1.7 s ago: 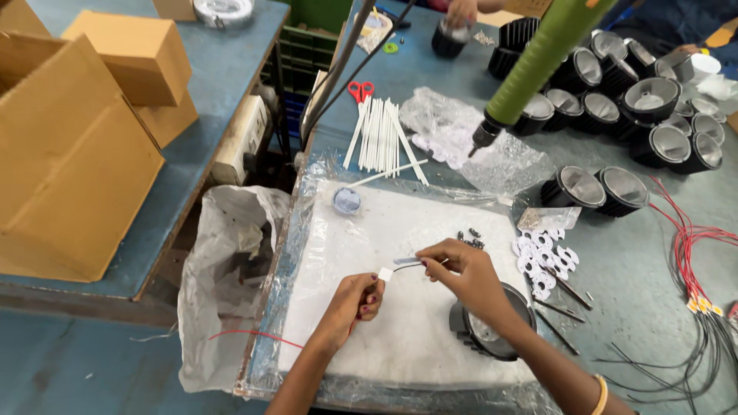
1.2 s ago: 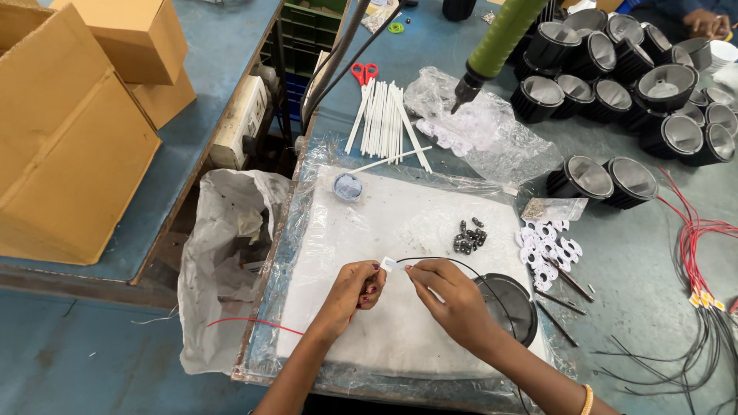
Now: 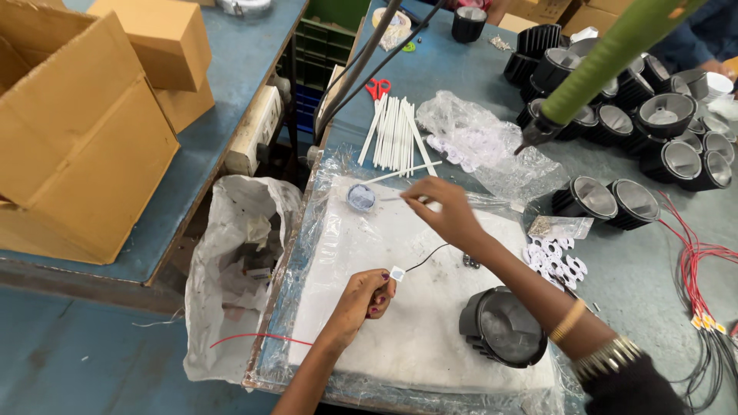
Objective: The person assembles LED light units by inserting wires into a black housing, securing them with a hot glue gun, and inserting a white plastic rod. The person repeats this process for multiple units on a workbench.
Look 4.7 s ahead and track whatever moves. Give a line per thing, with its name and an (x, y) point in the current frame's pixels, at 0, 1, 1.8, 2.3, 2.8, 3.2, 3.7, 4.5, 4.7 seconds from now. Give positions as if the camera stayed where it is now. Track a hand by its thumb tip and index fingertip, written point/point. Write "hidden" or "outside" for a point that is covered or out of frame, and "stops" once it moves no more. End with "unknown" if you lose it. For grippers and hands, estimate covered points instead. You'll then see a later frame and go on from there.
LED chip with red and black wires: (397, 274) (513, 325) (485, 324) (483, 326) (482, 330) (466, 360) (464, 356) (465, 362) (465, 364)
black round lamp housing: (504, 326) (504, 326) (504, 326) (504, 326) (497, 331) (472, 365) (473, 361) (476, 367) (477, 367)
white plastic LED holder ring: hidden hidden hidden (540, 288) (507, 312) (469, 360) (469, 361) (471, 366) (472, 368)
left hand: (384, 276)/(387, 298) (491, 335)/(487, 327) (471, 325)/(454, 318) (461, 384)/(433, 330) (485, 375)/(474, 291) outside/(424, 353) (459, 363)/(473, 342) (460, 373)/(478, 347) (459, 369)/(473, 345)
right hand: (408, 203)/(405, 196) (561, 365)/(519, 331) (520, 355)/(488, 328) (542, 302)/(545, 278) (530, 323)/(529, 314) (497, 380)/(488, 370) (471, 278)/(464, 269) (482, 257)/(481, 249) (542, 293)/(542, 288)

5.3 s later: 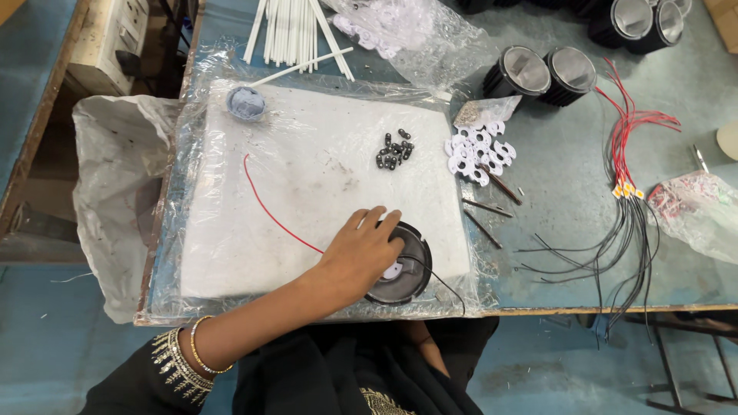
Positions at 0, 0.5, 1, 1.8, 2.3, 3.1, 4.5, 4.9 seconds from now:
right hand: (375, 304)/(376, 302) (365, 299)/(366, 296) (383, 362)/(384, 357) (373, 358)/(373, 353) (379, 298)/(379, 293) (372, 306)/(372, 298) (380, 330)/(380, 316) (376, 352)/(371, 350)

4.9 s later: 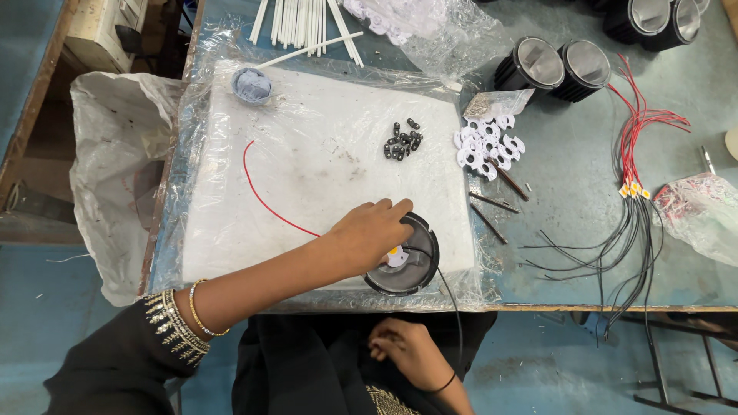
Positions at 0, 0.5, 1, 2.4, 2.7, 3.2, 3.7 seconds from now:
LED chip with red and black wires: (393, 251) (396, 258) (397, 267) (397, 273) (398, 270) (402, 267) (406, 269)
black round lamp housing: (400, 254) (401, 258) (403, 266) (408, 268) stops
white plastic LED holder ring: (395, 256) (398, 260) (400, 268) (400, 274) (400, 272) (405, 269) (408, 270)
left hand: (382, 260)/(397, 241) (381, 261)/(393, 239) (390, 264)/(395, 242) (390, 271)/(399, 253) stops
right hand: (378, 343)/(372, 341) (444, 255)/(440, 250) (437, 253)/(439, 247) (406, 280)/(407, 268) (409, 279)/(411, 269) (540, 12)/outside outside

